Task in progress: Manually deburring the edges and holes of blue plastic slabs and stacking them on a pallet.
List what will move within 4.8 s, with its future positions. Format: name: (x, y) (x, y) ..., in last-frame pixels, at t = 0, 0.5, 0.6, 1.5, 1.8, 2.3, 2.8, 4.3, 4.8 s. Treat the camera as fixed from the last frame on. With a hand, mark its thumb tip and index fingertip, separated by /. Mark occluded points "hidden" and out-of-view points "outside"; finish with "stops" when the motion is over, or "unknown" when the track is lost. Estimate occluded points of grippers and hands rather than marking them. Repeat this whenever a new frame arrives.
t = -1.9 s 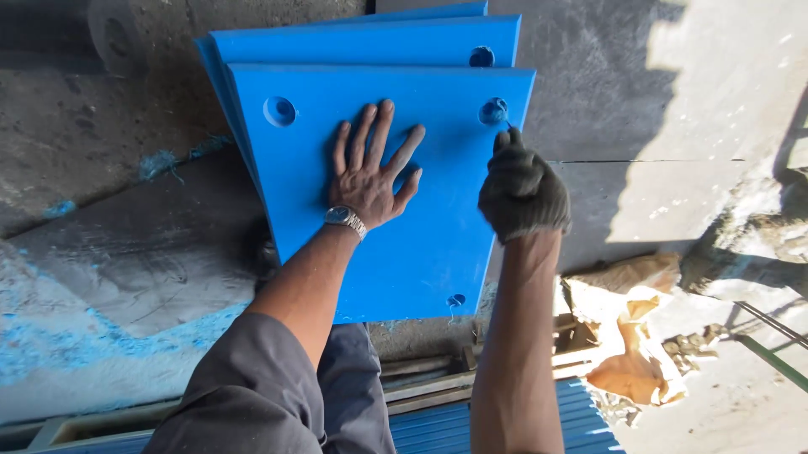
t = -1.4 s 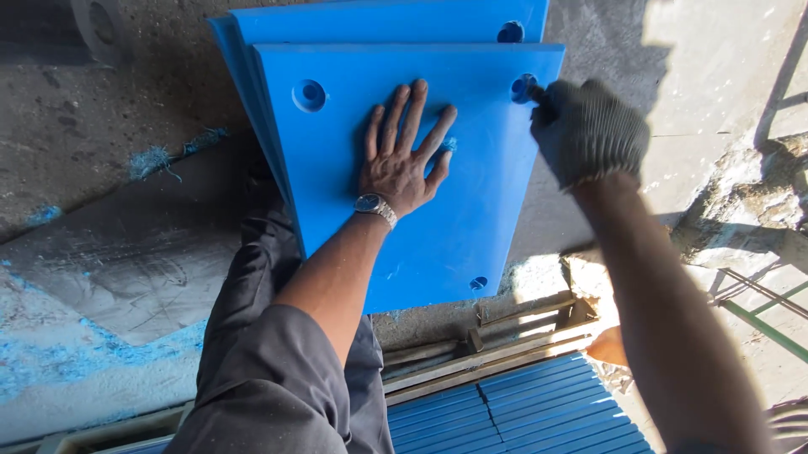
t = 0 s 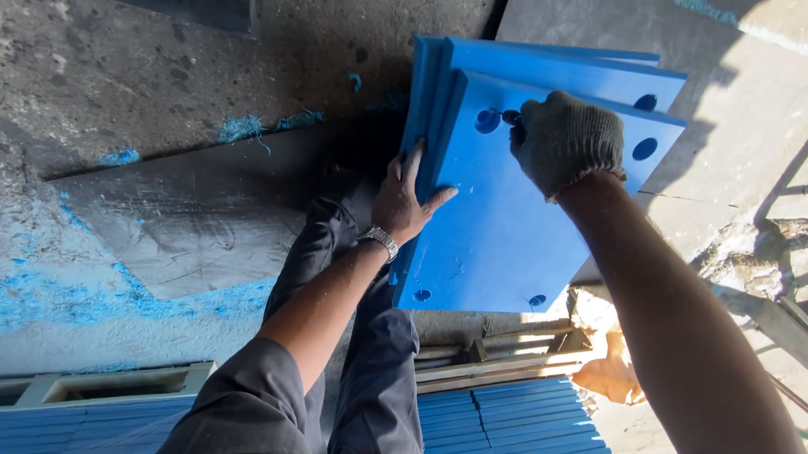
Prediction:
small deburring tool: (511, 117) (502, 138) (493, 142) (460, 296) (436, 309) (435, 313) (436, 313) hidden hidden
left hand: (454, 195)/(417, 141) (453, 196)/(415, 140) (453, 195)/(415, 139) (449, 209)/(413, 148) (441, 264)/(406, 204) (438, 258)/(407, 209) (438, 266)/(409, 211) unknown
right hand: (508, 135)/(531, 119) (501, 147)/(520, 161) (490, 144)/(505, 161) (470, 301)/(453, 295) (435, 319)/(441, 318) (437, 318)/(439, 327) (445, 311)/(440, 317) unknown

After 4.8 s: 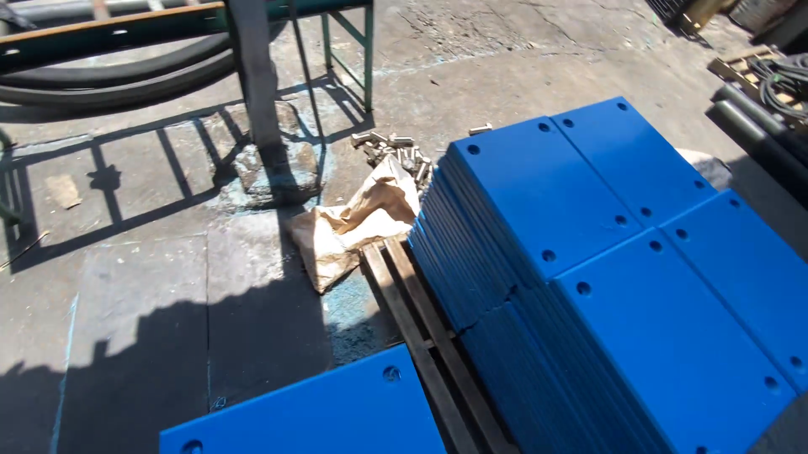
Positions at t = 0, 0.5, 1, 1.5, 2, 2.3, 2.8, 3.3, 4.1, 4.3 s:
small deburring tool: hidden hidden (618, 250) (646, 231) (656, 274) (654, 272) (651, 270) (651, 273) (649, 268) (644, 271)
blue plastic slab with four holes: hidden (422, 286) (519, 186) (578, 168) (599, 154) (607, 156) (619, 152) (613, 155) (621, 161) (621, 161)

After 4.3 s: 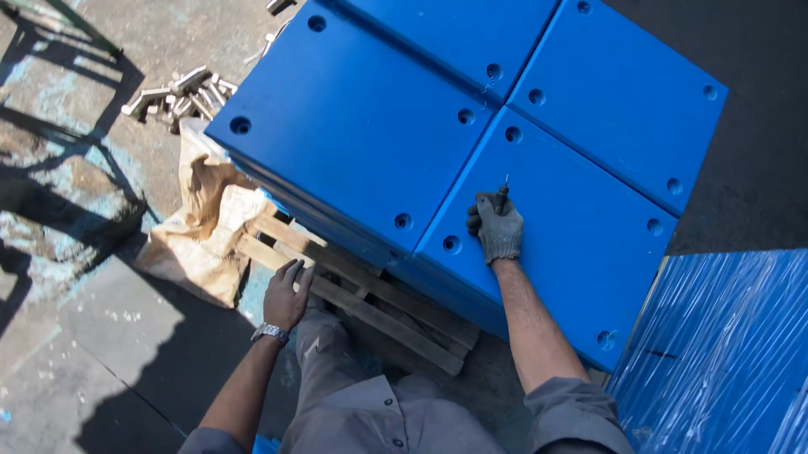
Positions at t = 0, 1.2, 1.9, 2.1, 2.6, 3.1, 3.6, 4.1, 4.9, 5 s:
small deburring tool: (502, 195) outside outside outside outside outside outside outside outside outside
left hand: (311, 275)/(300, 263) outside outside outside outside outside outside outside outside outside
right hand: (480, 193)/(480, 193) outside outside outside outside outside outside outside outside outside

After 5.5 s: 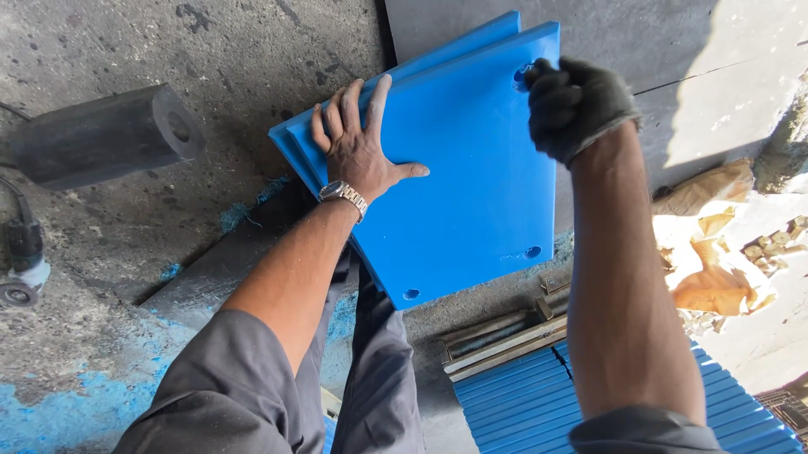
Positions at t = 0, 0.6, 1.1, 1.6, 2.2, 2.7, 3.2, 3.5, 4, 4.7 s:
small deburring tool: (533, 74) (368, 199) (339, 159) (326, 176) (400, 257) (419, 311) (419, 308) (403, 315) (420, 322) (419, 316)
left hand: (429, 173)/(386, 77) (365, 199)/(279, 143) (360, 204)/(284, 155) (355, 201)/(281, 154) (361, 211)/(284, 170) (388, 264)/(407, 226) (392, 252)/(404, 218) (391, 265)/(408, 230) (393, 269)/(397, 231) (399, 283)/(419, 242)
right hand: (554, 66)/(533, 81) (372, 208)/(383, 203) (338, 168)/(364, 161) (321, 172)/(336, 196) (415, 265)/(400, 257) (418, 317)/(433, 319) (421, 312)/(434, 323) (404, 310)/(397, 327) (424, 319)/(409, 332) (430, 312)/(423, 319)

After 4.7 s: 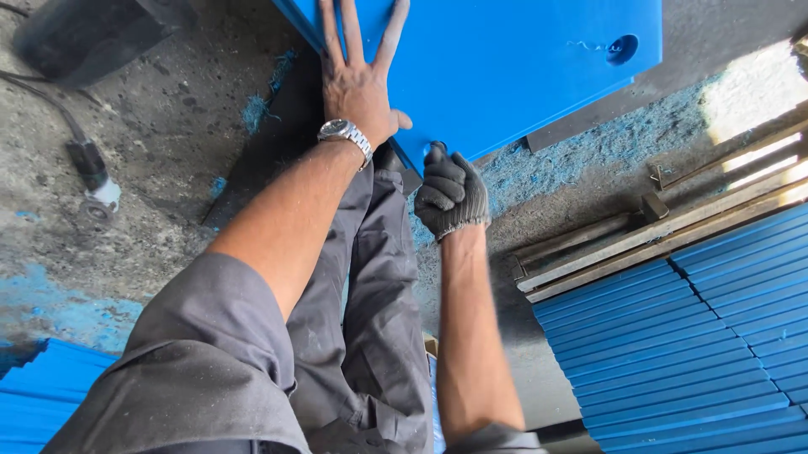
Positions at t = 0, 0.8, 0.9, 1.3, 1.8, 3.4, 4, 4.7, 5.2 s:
small deburring tool: (436, 154) (426, 148) (436, 146) (443, 168) hidden outside outside outside outside
blue plastic slab with four holes: (480, 32) (480, 32) (480, 32) (480, 32) outside outside outside outside outside
left hand: (408, 116)/(404, 3) (387, 66)/outside (387, 69)/outside (378, 56)/outside outside unknown
right hand: (454, 151)/(440, 154) (428, 142)/(417, 160) (437, 141)/(427, 152) (462, 165)/(452, 160) (455, 141)/(452, 166) outside outside outside outside

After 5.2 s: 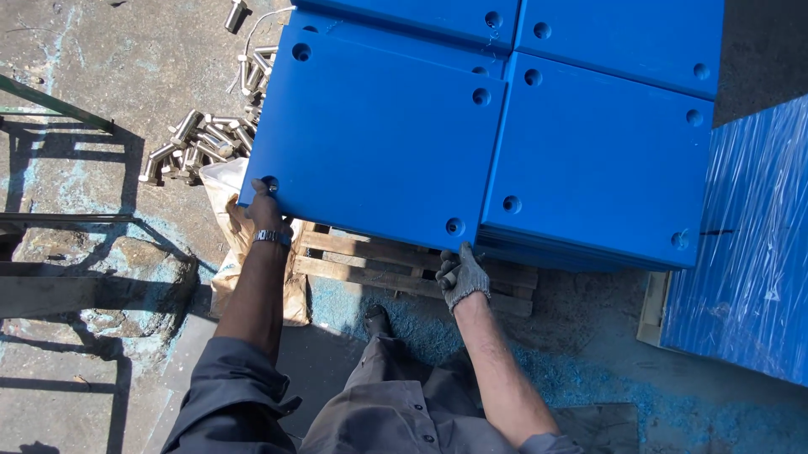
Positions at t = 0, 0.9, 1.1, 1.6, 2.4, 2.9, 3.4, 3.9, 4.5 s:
small deburring tool: (477, 261) (543, 352) (530, 346) (496, 332) outside outside outside outside outside
blue plastic slab with four holes: (376, 139) (393, 132) (393, 132) hidden hidden hidden hidden hidden hidden
left hand: (253, 179)/(259, 198) (368, 399)/(374, 410) outside outside outside outside outside outside outside
right hand: (467, 243)/(459, 249) (526, 351)/(530, 357) (562, 348)/(570, 349) (497, 339)/(505, 341) outside outside outside outside outside

